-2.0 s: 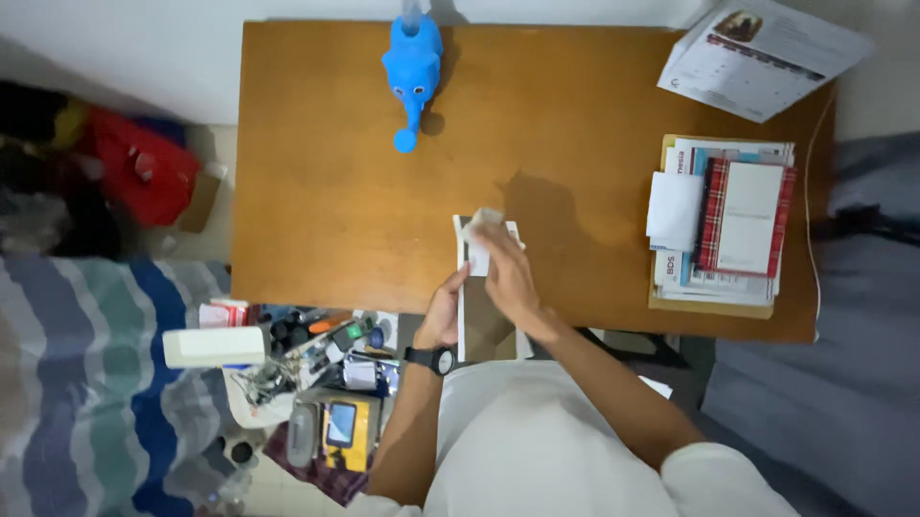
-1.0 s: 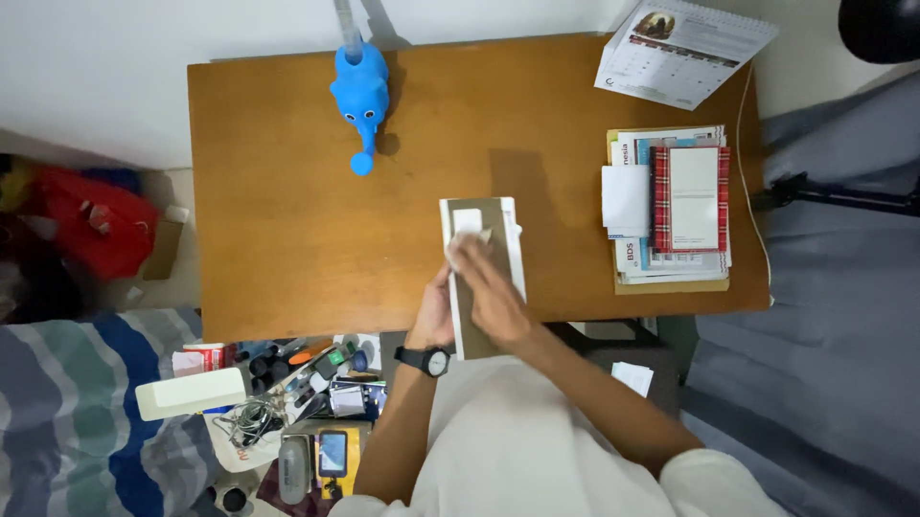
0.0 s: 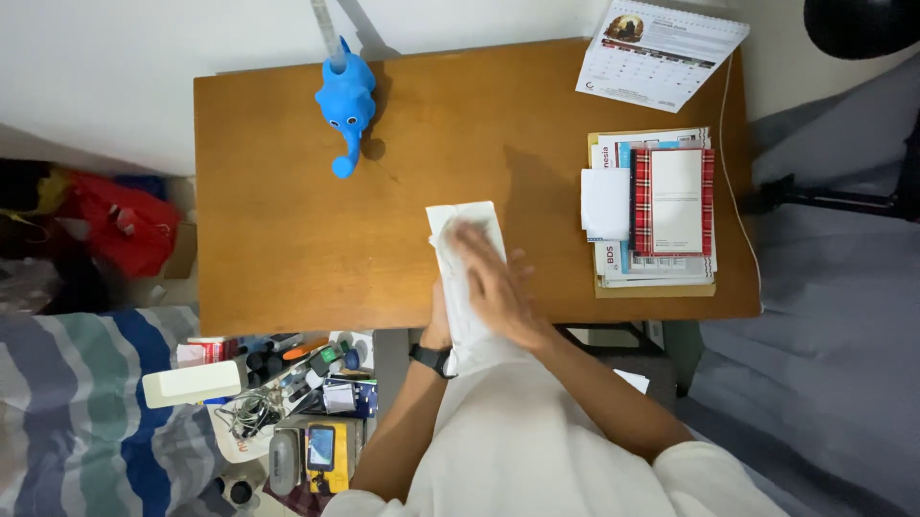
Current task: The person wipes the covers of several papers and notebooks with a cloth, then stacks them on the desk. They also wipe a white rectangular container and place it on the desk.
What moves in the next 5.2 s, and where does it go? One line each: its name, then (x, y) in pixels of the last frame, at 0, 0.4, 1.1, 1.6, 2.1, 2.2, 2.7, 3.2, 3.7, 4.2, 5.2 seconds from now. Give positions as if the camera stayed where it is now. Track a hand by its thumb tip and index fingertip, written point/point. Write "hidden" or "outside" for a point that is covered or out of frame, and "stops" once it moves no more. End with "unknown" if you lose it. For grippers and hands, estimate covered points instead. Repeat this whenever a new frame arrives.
brown and white window envelope: (474, 287) (476, 292) (466, 284) (448, 269) (444, 258) (446, 264) (431, 244) (435, 259) (409, 254) (538, 254) (646, 219)
small grey cloth: (457, 234) (488, 203) (479, 211) (450, 273) (502, 213) (449, 216) (412, 260) (438, 229) (470, 229) (462, 230) (462, 230)
left hand: (461, 256)/(481, 243) (437, 246)/(480, 234) (422, 237)/(476, 230) (430, 237)/(442, 231) (418, 233)/(409, 232) (421, 238)/(415, 238) (376, 214)/(393, 217) (386, 223)/(400, 218) (375, 223)/(384, 218) (542, 215)/(540, 206) (657, 221)/(644, 194)
right hand: (469, 270)/(448, 238) (489, 246)/(473, 206) (479, 248)/(464, 211) (433, 272)/(437, 244) (486, 230)/(485, 202) (446, 240)/(428, 218) (408, 280)/(390, 259) (420, 249)/(409, 226) (472, 223)/(472, 208) (577, 261)/(584, 246) (692, 229)/(709, 208)

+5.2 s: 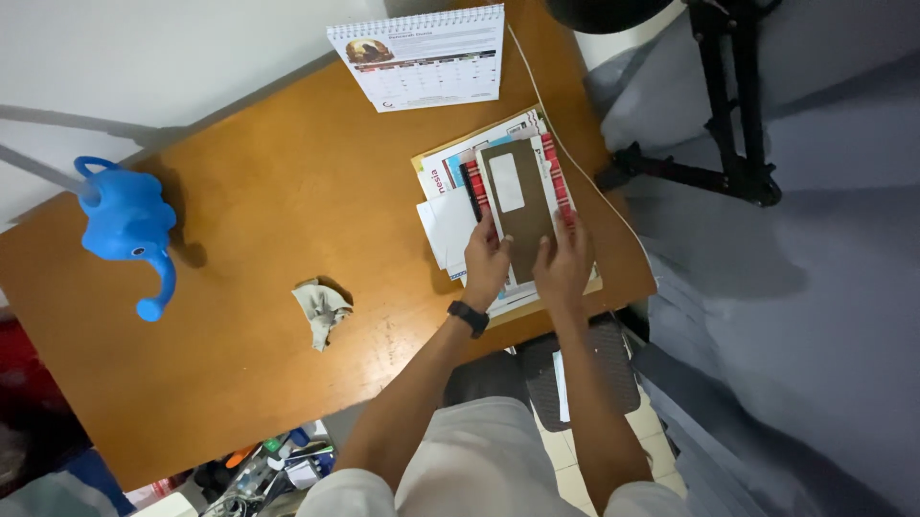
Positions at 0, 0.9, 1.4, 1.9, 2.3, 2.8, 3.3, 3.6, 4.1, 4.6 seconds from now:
white envelope with printed text: (562, 385) (562, 385) (562, 385) (562, 385) (562, 385) (571, 373) (570, 372) (570, 374) (575, 383) (583, 388)
left hand: (508, 237)/(489, 208) (471, 305)/(471, 283) (436, 456)/(441, 444) (472, 476)/(478, 465) (549, 432)/(551, 422) (574, 407)/(561, 392) stops
right hand: (544, 238)/(554, 211) (516, 283)/(526, 260) (494, 440)/(496, 426) (545, 466)/(544, 454) (582, 423)/(588, 414) (577, 399)/(590, 391) (573, 390)/(588, 386) (576, 389)/(590, 388) (580, 392)/(589, 395) (594, 398)/(595, 399)

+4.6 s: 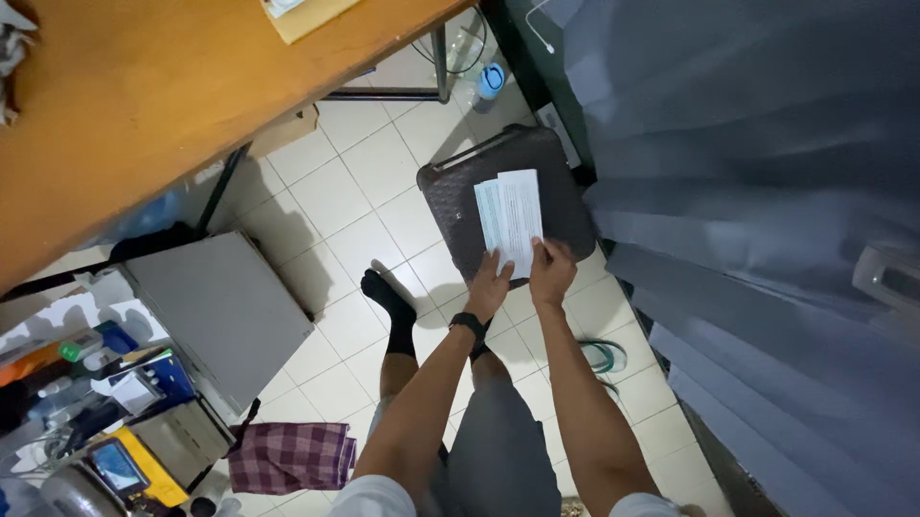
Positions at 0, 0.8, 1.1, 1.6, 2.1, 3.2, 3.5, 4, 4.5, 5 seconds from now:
small grey cloth: (11, 50) (11, 50) (11, 50) (4, 44) outside outside outside outside outside outside
white envelope with printed text: (519, 223) (226, 329) outside outside outside outside outside outside outside outside
left hand: (510, 258)/(495, 249) (110, 337)/(194, 305) outside outside outside outside outside unknown
right hand: (535, 236)/(537, 239) (243, 338)/(266, 345) (85, 313)/(124, 312) outside outside outside outside outside outside outside

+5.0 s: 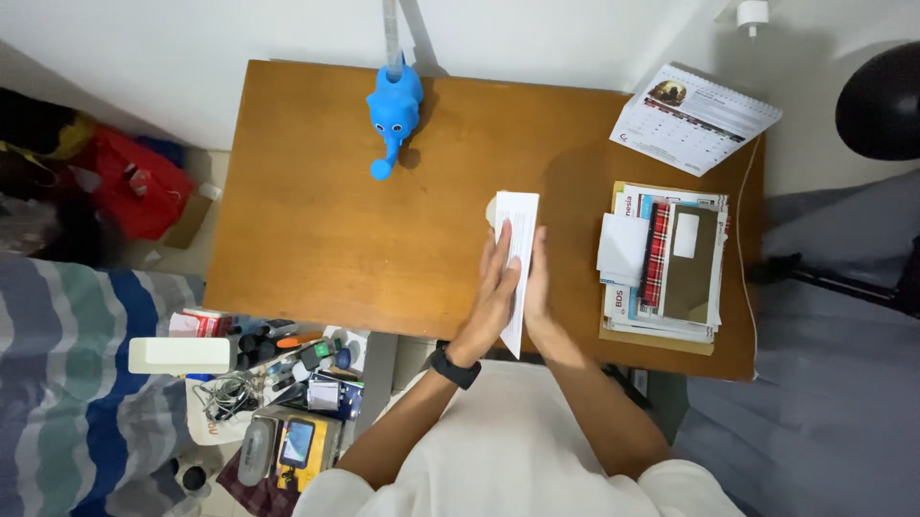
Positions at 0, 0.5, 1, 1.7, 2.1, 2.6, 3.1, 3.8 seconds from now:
small grey cloth: (493, 213) (558, 259) (500, 248) (519, 241) (493, 323) (463, 282) (459, 249) (504, 207)
white envelope with printed text: (516, 270) (509, 264) (495, 273) (474, 266) (455, 251) (460, 256) (461, 267) (461, 280)
left hand: (516, 255)/(505, 216) (503, 262)/(493, 234) (475, 266)/(484, 244) (452, 256)/(462, 253) (434, 243)/(442, 238) (429, 248)/(455, 244) (422, 250)/(450, 242) (447, 272)/(452, 250)
right hand: (511, 263)/(511, 237) (527, 251)/(536, 229) (506, 280)/(492, 242) (490, 247)/(503, 223) (469, 316)/(481, 303) (457, 310)/(452, 281) (460, 274)/(439, 247) (510, 231)/(505, 212)

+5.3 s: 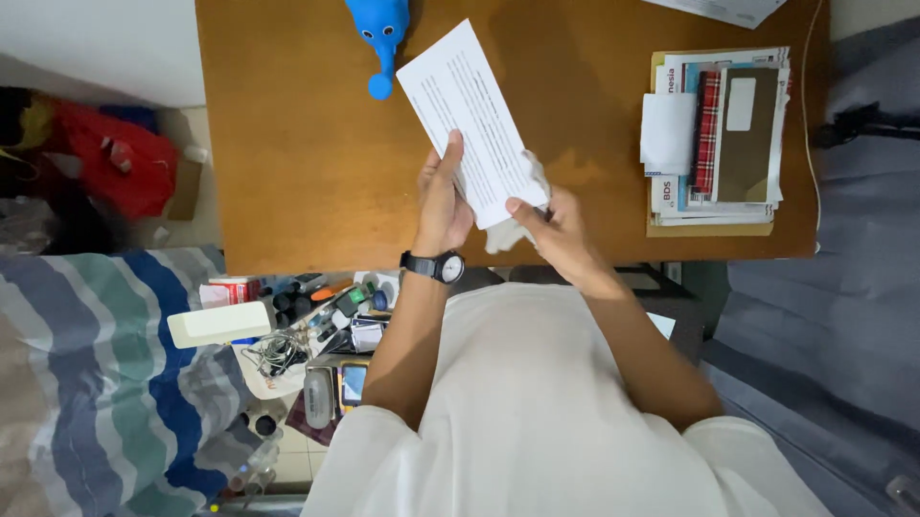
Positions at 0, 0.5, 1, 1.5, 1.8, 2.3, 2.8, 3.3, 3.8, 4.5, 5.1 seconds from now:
small grey cloth: (517, 215) (528, 207) (499, 192) stops
white envelope with printed text: (471, 125) (465, 117) (588, 158) (726, 151) (741, 140) (744, 128) (736, 161) stops
light blue envelope: (661, 325) (661, 325) (661, 325) (661, 325) (661, 325) (661, 325) (661, 325) (661, 325) (661, 325) (659, 346) (657, 349)
left hand: (459, 126)/(465, 127) (446, 120)/(453, 118) (586, 151)/(584, 151) (702, 173)/(685, 152) (718, 164)/(695, 147) (727, 168)/(705, 145) (613, 283)/(616, 273) (541, 412)/(541, 402) (593, 400)/(590, 389) (640, 378)/(629, 355) (637, 374)/(626, 353)
right hand: (502, 196)/(512, 201) (522, 202)/(526, 193) (616, 198)/(621, 184) (755, 186)/(762, 172) (778, 169)/(781, 155) (759, 168)/(781, 152) (697, 283)/(700, 274) (590, 420)/(587, 413) (634, 412)/(633, 405) (645, 366)/(655, 361) (642, 364)/(649, 368)

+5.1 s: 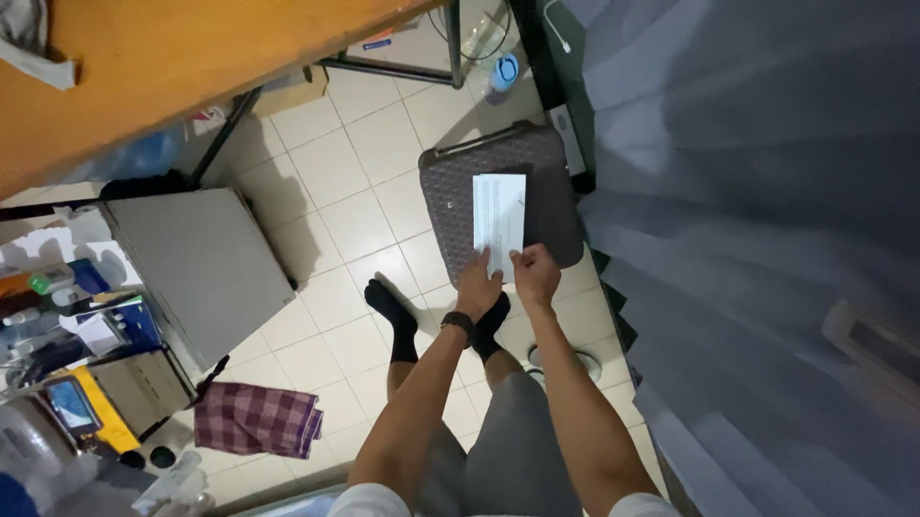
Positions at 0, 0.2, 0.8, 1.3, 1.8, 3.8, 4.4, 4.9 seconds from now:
small grey cloth: (29, 43) (29, 43) (29, 43) (29, 43) (8, 22) hidden (20, 16) outside
light blue envelope: (499, 225) (498, 228) (424, 274) (90, 376) outside outside outside outside
left hand: (501, 270)/(488, 246) (501, 272)/(491, 249) (409, 286)/(412, 275) outside/(98, 320) outside outside outside unknown
right hand: (511, 254)/(522, 256) (513, 258)/(520, 259) (451, 308)/(462, 303) (180, 370)/(198, 356) outside outside outside unknown

